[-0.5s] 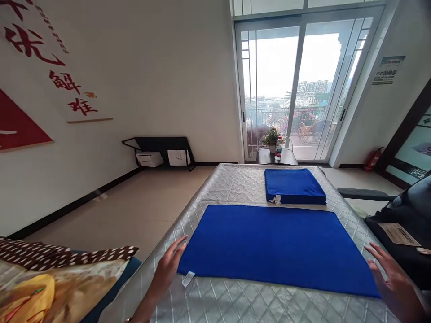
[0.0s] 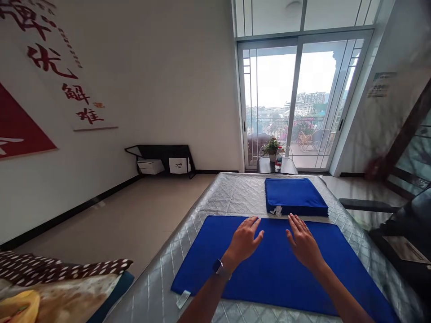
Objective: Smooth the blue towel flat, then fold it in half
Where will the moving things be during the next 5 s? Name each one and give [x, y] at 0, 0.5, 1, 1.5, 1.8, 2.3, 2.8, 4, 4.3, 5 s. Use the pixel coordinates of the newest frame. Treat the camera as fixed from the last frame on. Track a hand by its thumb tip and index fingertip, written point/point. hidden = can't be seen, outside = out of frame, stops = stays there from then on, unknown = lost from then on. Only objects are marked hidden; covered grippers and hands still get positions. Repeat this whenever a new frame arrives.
left hand: [263, 232]/[263, 220] [271, 229]/[270, 219] [271, 228]/[269, 218] [272, 229]/[270, 220] [269, 230]/[265, 221] [224, 225]/[224, 219] [221, 224]/[219, 216] stops
right hand: [287, 232]/[288, 217] [271, 233]/[268, 221] [270, 232]/[267, 220] [271, 233]/[268, 220] [275, 232]/[278, 221] [330, 240]/[327, 232] [332, 238]/[331, 230] stops

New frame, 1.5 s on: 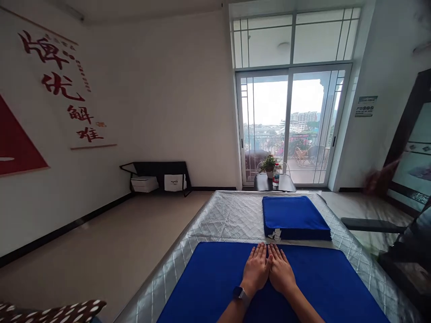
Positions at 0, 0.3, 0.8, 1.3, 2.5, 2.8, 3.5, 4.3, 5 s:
left hand: [270, 258]/[269, 245] [268, 260]/[263, 247] [217, 254]/[218, 246] [213, 253]/[212, 243] [211, 254]/[210, 243] [211, 253]/[212, 243] [212, 252]/[210, 243] [213, 253]/[211, 242] [244, 255]/[243, 243]
right hand: [270, 262]/[267, 246] [275, 261]/[277, 248] [336, 269]/[332, 258] [338, 268]/[336, 256] [339, 269]/[336, 257] [338, 269]/[338, 256] [339, 267]/[339, 255] [338, 266]/[340, 254] [300, 261]/[298, 246]

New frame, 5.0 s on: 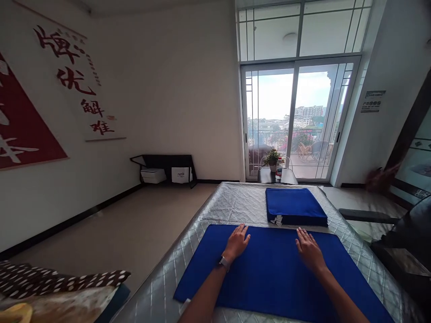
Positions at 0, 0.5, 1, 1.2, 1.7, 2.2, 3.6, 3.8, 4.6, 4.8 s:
left hand: [249, 235]/[248, 227] [269, 237]/[270, 229] [269, 238]/[270, 229] [269, 238]/[270, 229] [269, 238]/[270, 229] [269, 238]/[271, 229] [228, 234]/[228, 226] [221, 233]/[221, 225] stops
right hand: [298, 241]/[297, 230] [272, 238]/[271, 229] [273, 240]/[269, 229] [273, 240]/[269, 229] [273, 239]/[270, 229] [273, 240]/[269, 229] [325, 245]/[324, 236] unknown

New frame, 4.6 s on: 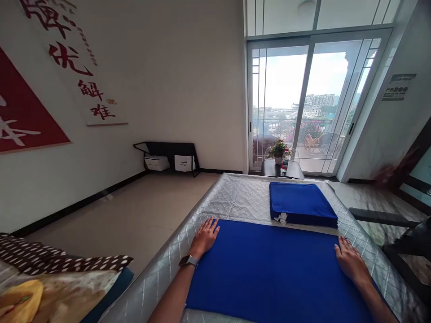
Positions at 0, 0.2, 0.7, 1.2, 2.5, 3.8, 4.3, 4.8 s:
left hand: [218, 229]/[217, 220] [218, 228]/[218, 219] [219, 226]/[218, 218] [272, 249]/[273, 236] [242, 247]/[245, 234] [205, 243]/[210, 231] [206, 241]/[211, 231] [238, 250]/[241, 237]
right hand: [337, 248]/[340, 238] [337, 248]/[340, 238] [338, 248]/[339, 237] [276, 251]/[276, 237] [304, 258]/[305, 244] [350, 271]/[350, 255] [351, 270]/[349, 256] [306, 266]/[304, 249]

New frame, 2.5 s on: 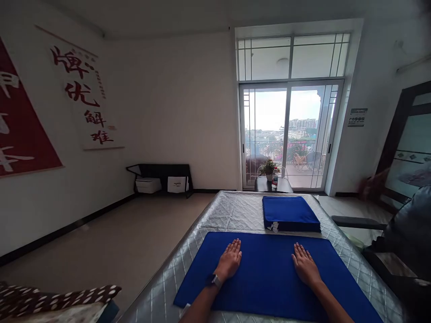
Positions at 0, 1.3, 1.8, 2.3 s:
left hand: [240, 253]/[242, 242] [206, 254]/[210, 243] [207, 251]/[211, 243] [237, 254]/[240, 243]
right hand: [293, 257]/[294, 247] [333, 266]/[332, 254] [333, 265]/[332, 255] [294, 260]/[293, 248]

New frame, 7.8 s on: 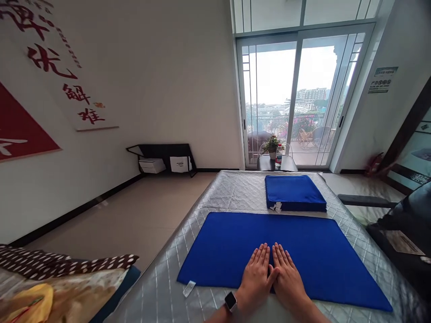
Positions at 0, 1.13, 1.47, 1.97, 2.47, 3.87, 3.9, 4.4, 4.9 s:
right hand: [270, 267]/[270, 249] [329, 284]/[329, 261] unknown

